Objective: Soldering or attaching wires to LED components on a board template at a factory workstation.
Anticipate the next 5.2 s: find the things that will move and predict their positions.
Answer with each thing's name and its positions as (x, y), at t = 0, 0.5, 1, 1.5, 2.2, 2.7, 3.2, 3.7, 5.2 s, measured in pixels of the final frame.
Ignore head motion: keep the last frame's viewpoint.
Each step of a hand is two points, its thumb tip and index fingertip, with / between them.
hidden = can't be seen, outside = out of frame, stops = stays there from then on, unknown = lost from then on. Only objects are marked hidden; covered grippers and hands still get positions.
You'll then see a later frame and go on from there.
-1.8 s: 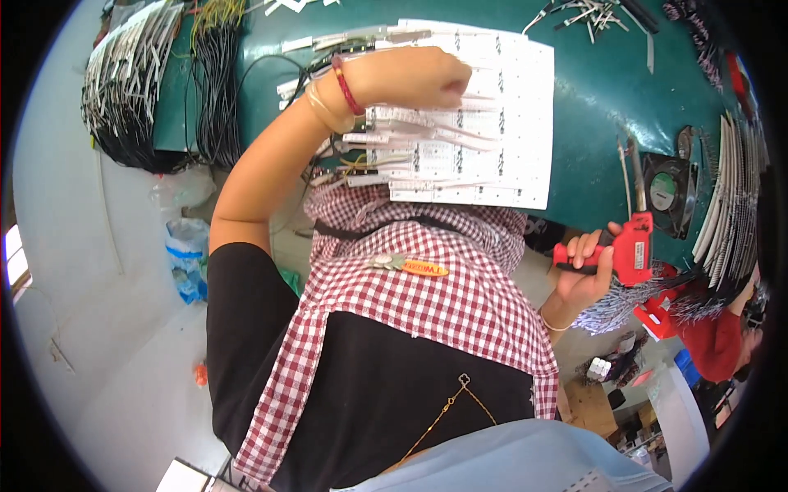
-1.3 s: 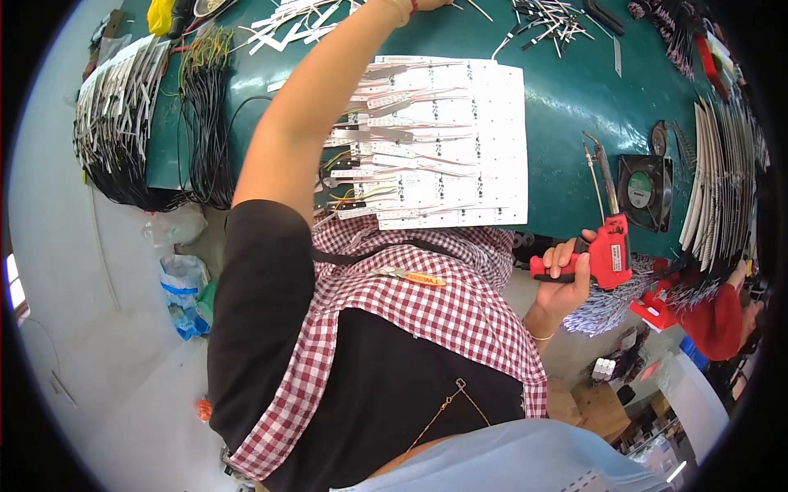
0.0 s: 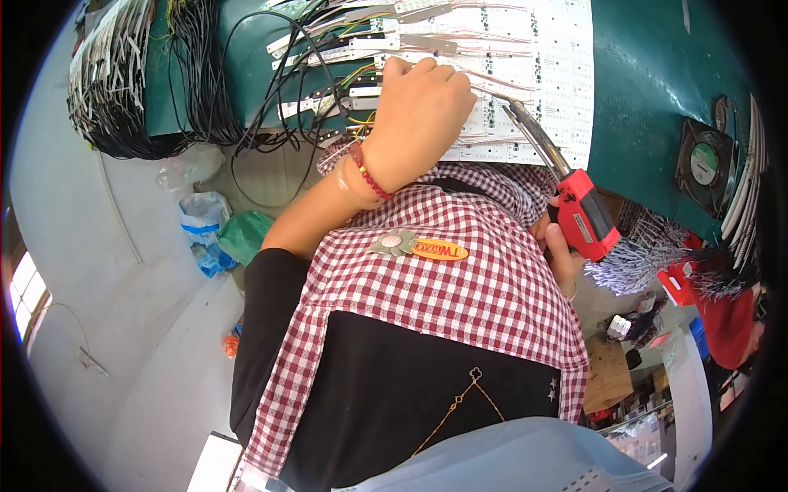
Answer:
red soldering gun: (579, 207) (570, 208) (567, 213) (573, 218) (648, 221) (655, 231) (653, 228) (654, 220) (659, 224)
white wired LED strip: (474, 89) (478, 92) (479, 94) (480, 85) (446, 78) stops
left hand: (468, 96)/(457, 98) (468, 91)/(450, 99) (468, 92)/(449, 102) (467, 90)/(452, 99) outside outside outside outside outside
right hand: (549, 226)/(551, 197) (536, 225)/(539, 208) (534, 230)/(540, 215) (539, 229)/(551, 203) (619, 225)/(624, 196) (628, 229)/(636, 206) (625, 226)/(635, 205) (627, 220)/(637, 200) (634, 220)/(642, 203)

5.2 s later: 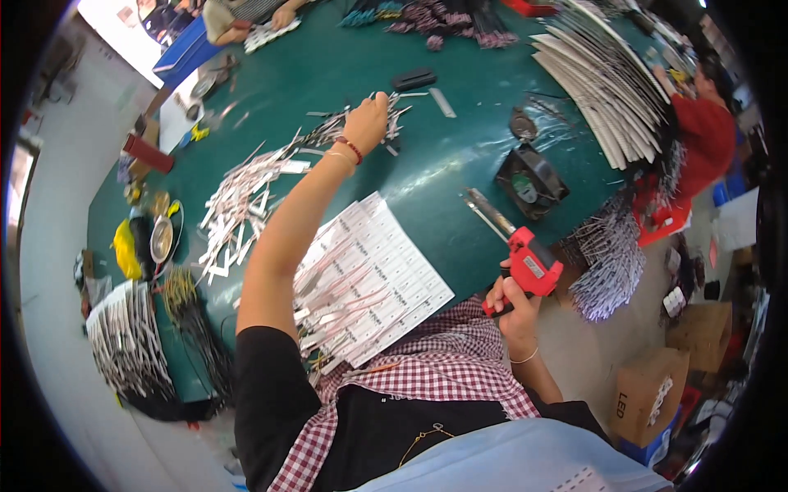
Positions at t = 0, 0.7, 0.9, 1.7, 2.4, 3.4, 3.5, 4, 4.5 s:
red soldering gun: (529, 258) (530, 251) (529, 256) (535, 259) (519, 260) (479, 234) (486, 230) (528, 242) (524, 244)
bunch of black wired LED strips: (380, 101) (333, 88) (333, 103) (306, 164) (323, 168) (409, 248) (418, 241) (385, 144) (340, 118)
left hand: (385, 115)/(381, 110) (330, 99)/(328, 99) (331, 104)/(328, 108) (297, 158)/(307, 161) (315, 156)/(323, 153) (385, 233)/(396, 231) (395, 225)/(407, 223) (387, 149)/(379, 144) (338, 106)/(346, 108)
right hand: (508, 280)/(507, 264) (509, 271)/(507, 254) (506, 273)/(505, 257) (512, 278)/(511, 260) (500, 282)/(495, 263) (432, 258)/(453, 231) (436, 256)/(456, 229) (487, 256)/(503, 234) (486, 260)/(498, 239)

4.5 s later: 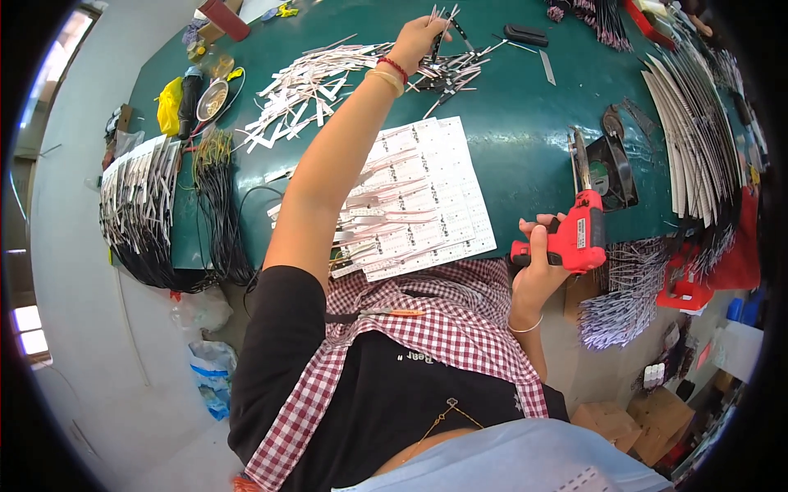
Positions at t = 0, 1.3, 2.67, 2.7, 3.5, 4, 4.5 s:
red soldering gun: (581, 230) (551, 220) (470, 171) (470, 171) (472, 167) (472, 169) (500, 165)
bunch of black wired LED strips: (441, 34) (367, 144) hidden hidden hidden hidden hidden
left hand: (443, 23)/(451, 28) (380, 152)/(370, 161) (377, 155)/(365, 159) (377, 155)/(365, 159) (375, 154)/(366, 157) (374, 156)/(366, 158) (375, 153)/(367, 150)
right hand: (541, 228)/(559, 214) (518, 238)/(522, 215) (455, 201)/(459, 193) (455, 201)/(459, 193) (456, 198)/(458, 192) (454, 200)/(457, 198) (480, 192)/(477, 181)

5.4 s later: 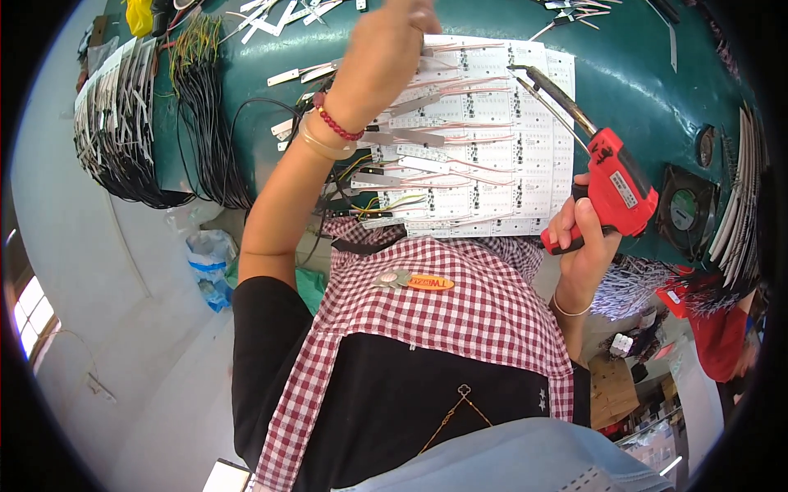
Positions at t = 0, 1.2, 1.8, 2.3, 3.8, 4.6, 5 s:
red soldering gun: (617, 178) (576, 207) (582, 213) (596, 234) (566, 246) stops
wide white wired LED strip: hidden (453, 105) (455, 110) (415, 94) stops
black wired LED strip: hidden hidden hidden (459, 118) (403, 117) stops
left hand: (434, 19)/(438, 23) (448, 113)/(439, 106) (447, 116)/(443, 110) (453, 127)/(447, 114) (456, 154)/(442, 149) stops
right hand: (582, 199)/(580, 176) (540, 227)/(542, 213) (544, 232)/(546, 212) (565, 247)/(566, 223) (533, 263)/(536, 242) (533, 267)/(536, 254) (536, 267)/(538, 256)

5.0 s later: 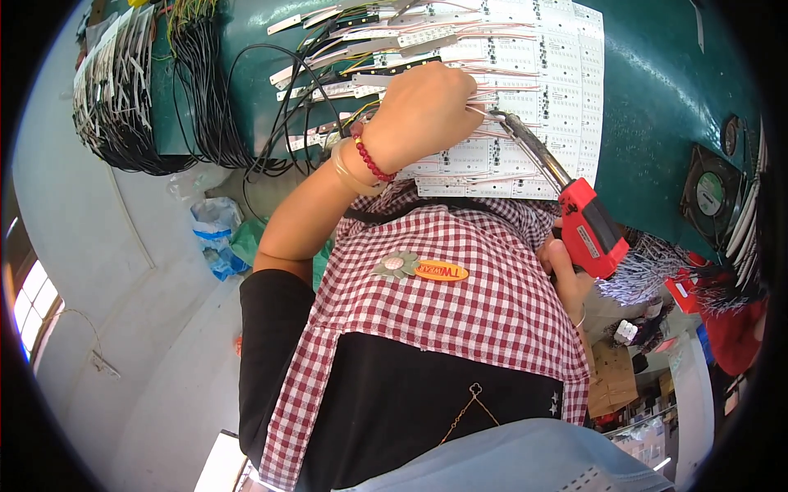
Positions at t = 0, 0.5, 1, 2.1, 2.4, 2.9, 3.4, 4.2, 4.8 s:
red soldering gun: (589, 224) (601, 233) (612, 251) (574, 256) (574, 257) (575, 259) (615, 267) (603, 256) (589, 251)
black wired LED strip: (414, 65) (414, 64) hidden (412, 110) stops
black wired LED strip: hidden hidden hidden (470, 148) (471, 146) (473, 146) (450, 146) (403, 146) (403, 146)
left hand: (475, 105)/(453, 105) (475, 105)/(454, 103) (452, 100)/(456, 92) (470, 151)/(459, 148) (474, 151)/(459, 144) (473, 151)/(457, 146) (462, 156)/(455, 142) (506, 156)/(497, 153) (508, 144)/(492, 141)
right hand: (553, 239)/(556, 228) (562, 244)/(568, 221) (576, 261)/(580, 232) (543, 269)/(549, 254) (538, 273)/(543, 256) (540, 274)/(542, 259) (579, 273)/(586, 245) (574, 266)/(577, 241) (556, 265)/(560, 242)

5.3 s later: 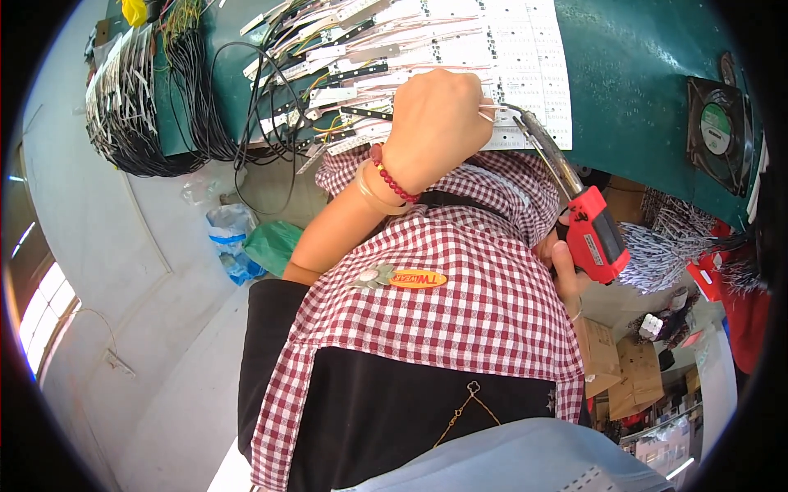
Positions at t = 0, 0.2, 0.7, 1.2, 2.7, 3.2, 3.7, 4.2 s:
red soldering gun: (593, 230) (591, 229) (586, 229) (628, 228) (609, 186) (603, 186) (600, 188) (602, 195)
left hand: (481, 102)/(465, 105) (481, 105)/(467, 105) (480, 105)/(468, 107) (473, 101)/(475, 80) (476, 61)/(462, 60) (476, 71)/(467, 64) (475, 71)/(466, 64) (478, 69)/(474, 63)
right hand: (555, 242)/(558, 218) (556, 243)/(564, 216) (543, 245)/(547, 224) (591, 235)/(596, 204) (571, 201)/(573, 174) (564, 201)/(568, 177) (559, 202)/(562, 188) (561, 210)/(566, 185)

